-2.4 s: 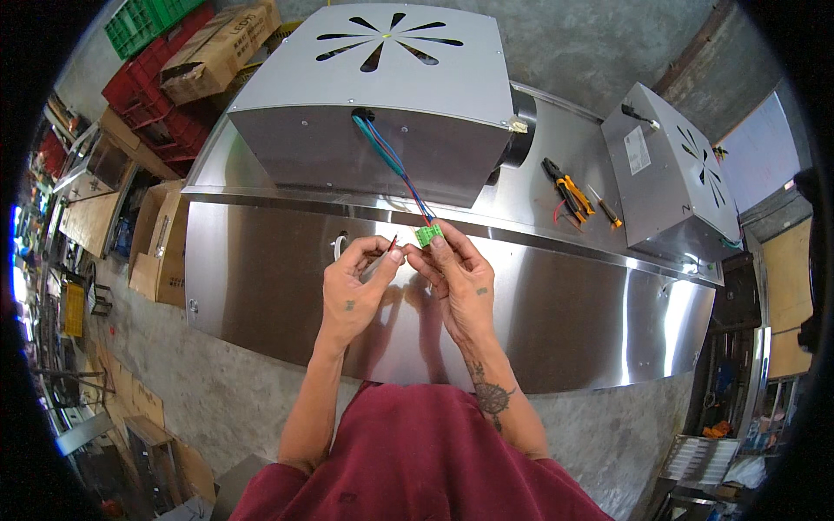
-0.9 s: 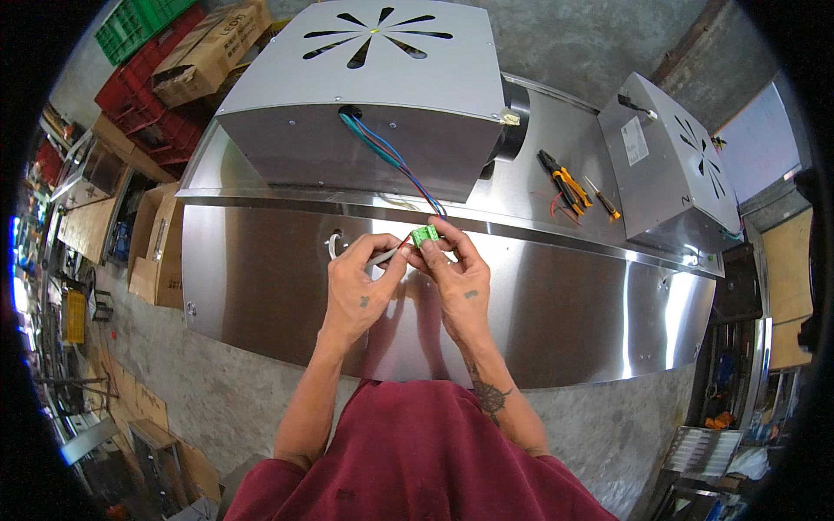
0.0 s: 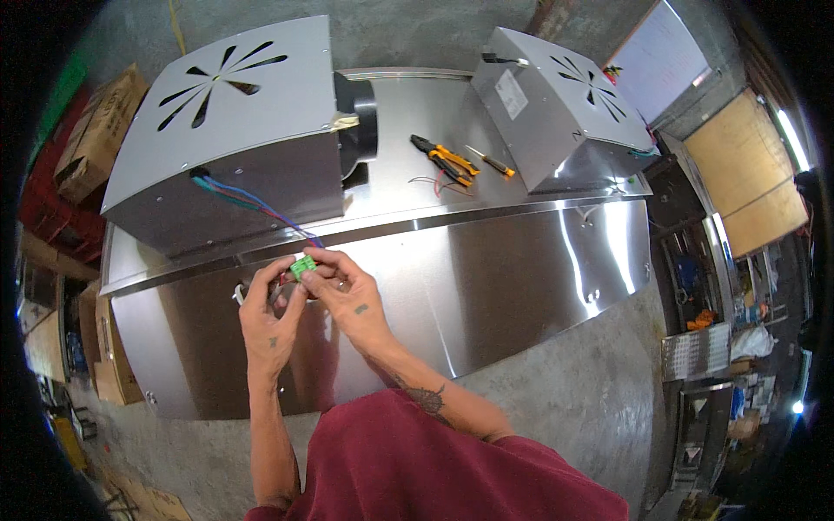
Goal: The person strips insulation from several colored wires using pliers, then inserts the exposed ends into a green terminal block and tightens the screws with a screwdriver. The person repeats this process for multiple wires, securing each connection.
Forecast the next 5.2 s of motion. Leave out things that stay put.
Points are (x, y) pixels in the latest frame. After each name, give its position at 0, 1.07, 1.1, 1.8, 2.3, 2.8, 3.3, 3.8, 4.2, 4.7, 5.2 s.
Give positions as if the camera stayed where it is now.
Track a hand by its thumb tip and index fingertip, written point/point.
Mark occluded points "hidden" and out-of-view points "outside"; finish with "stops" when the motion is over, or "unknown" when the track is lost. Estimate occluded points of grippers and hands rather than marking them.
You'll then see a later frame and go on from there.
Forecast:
green terminal block with colored wires: (302, 267) (289, 277) (289, 278) (290, 274) (294, 272) stops
yellow and black screwdriver: (494, 163) (471, 177) (464, 185) (349, 244) (346, 247) (322, 244) (318, 252) (322, 247) (320, 252) (316, 252) (325, 248)
left hand: (300, 289)/(290, 261) (290, 297)/(279, 273) (289, 298)/(279, 274) (288, 295)/(278, 269) (293, 294)/(281, 269) (296, 292)/(285, 268) stops
right hand: (306, 278)/(306, 252) (476, 177)/(476, 165) (467, 186)/(465, 174) (332, 254)/(353, 207) (323, 257)/(347, 211) (306, 264)/(303, 206) (302, 273)/(291, 222) (301, 271)/(300, 219) (304, 270)/(304, 219) (306, 268)/(297, 225) (306, 267)/(308, 220)

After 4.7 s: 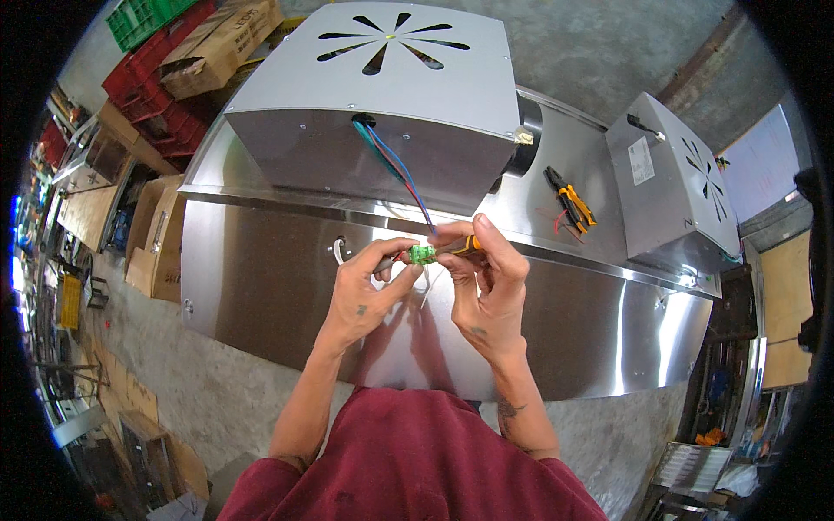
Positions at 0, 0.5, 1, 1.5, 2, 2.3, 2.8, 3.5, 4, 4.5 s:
green terminal block with colored wires: (422, 254) (423, 255) (423, 260) (418, 255) (417, 254) (414, 252) (398, 251) stops
yellow and black screwdriver: (460, 245) (468, 243) (479, 251) (512, 243) (505, 245) (507, 250) (547, 262) (563, 254) (558, 266) (541, 271)
gray cable with red wire end: (384, 263) (384, 263) (385, 268) (380, 264) (377, 263) (375, 261) (361, 262) stops
left hand: (415, 272)/(409, 246) (414, 272)/(411, 247) (415, 281)/(413, 254) (411, 273)/(406, 243) (409, 273)/(405, 243) (407, 271)/(403, 242) (390, 269)/(387, 241) stops
right hand: (448, 256)/(478, 218) (449, 255)/(486, 216) (452, 255)/(500, 220) (494, 240)/(538, 212) (489, 245)/(529, 220) (500, 246)/(536, 222) (541, 254)/(536, 252) (578, 234)/(559, 243) (578, 245)/(559, 242) (560, 249)/(541, 255)

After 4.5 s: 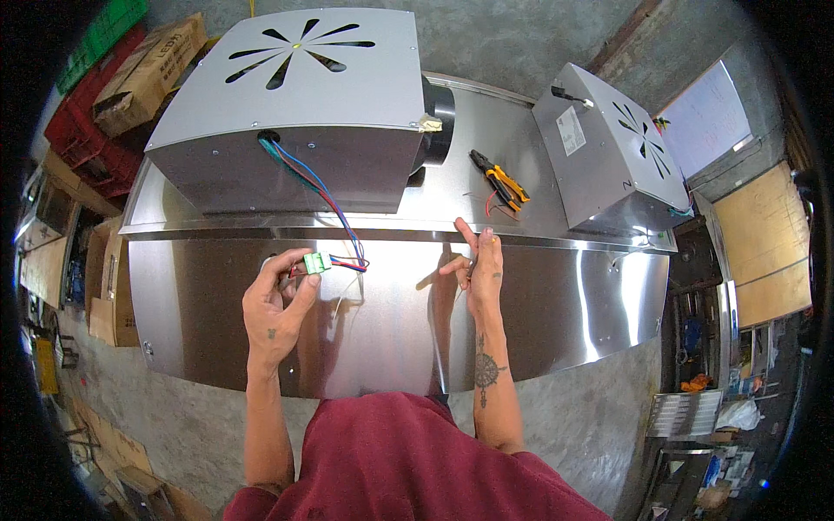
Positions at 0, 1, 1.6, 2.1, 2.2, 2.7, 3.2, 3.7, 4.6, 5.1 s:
green terminal block with colored wires: (317, 262) (324, 261) (329, 262) (330, 261) (330, 261) (333, 259) stops
yellow and black screwdriver: (477, 255) (468, 264) (392, 244) (397, 236) (396, 236) (389, 240) (385, 241) (367, 242) (366, 226) (360, 247)
left hand: (314, 280)/(305, 253) (320, 281)/(312, 251) (325, 282)/(316, 253) (327, 282)/(317, 252) (327, 282)/(316, 252) (327, 280)/(319, 250) (329, 282)/(322, 251) (333, 281)/(326, 252) (329, 278)/(323, 247) (323, 273)/(317, 266)
right hand: (492, 230)/(475, 240) (475, 228)/(454, 224) (379, 254)/(408, 209) (379, 243)/(416, 212) (379, 243)/(414, 209) (380, 249)/(408, 195) (375, 253)/(397, 195) (361, 255)/(355, 210) (357, 267)/(358, 199) (351, 268)/(342, 219)

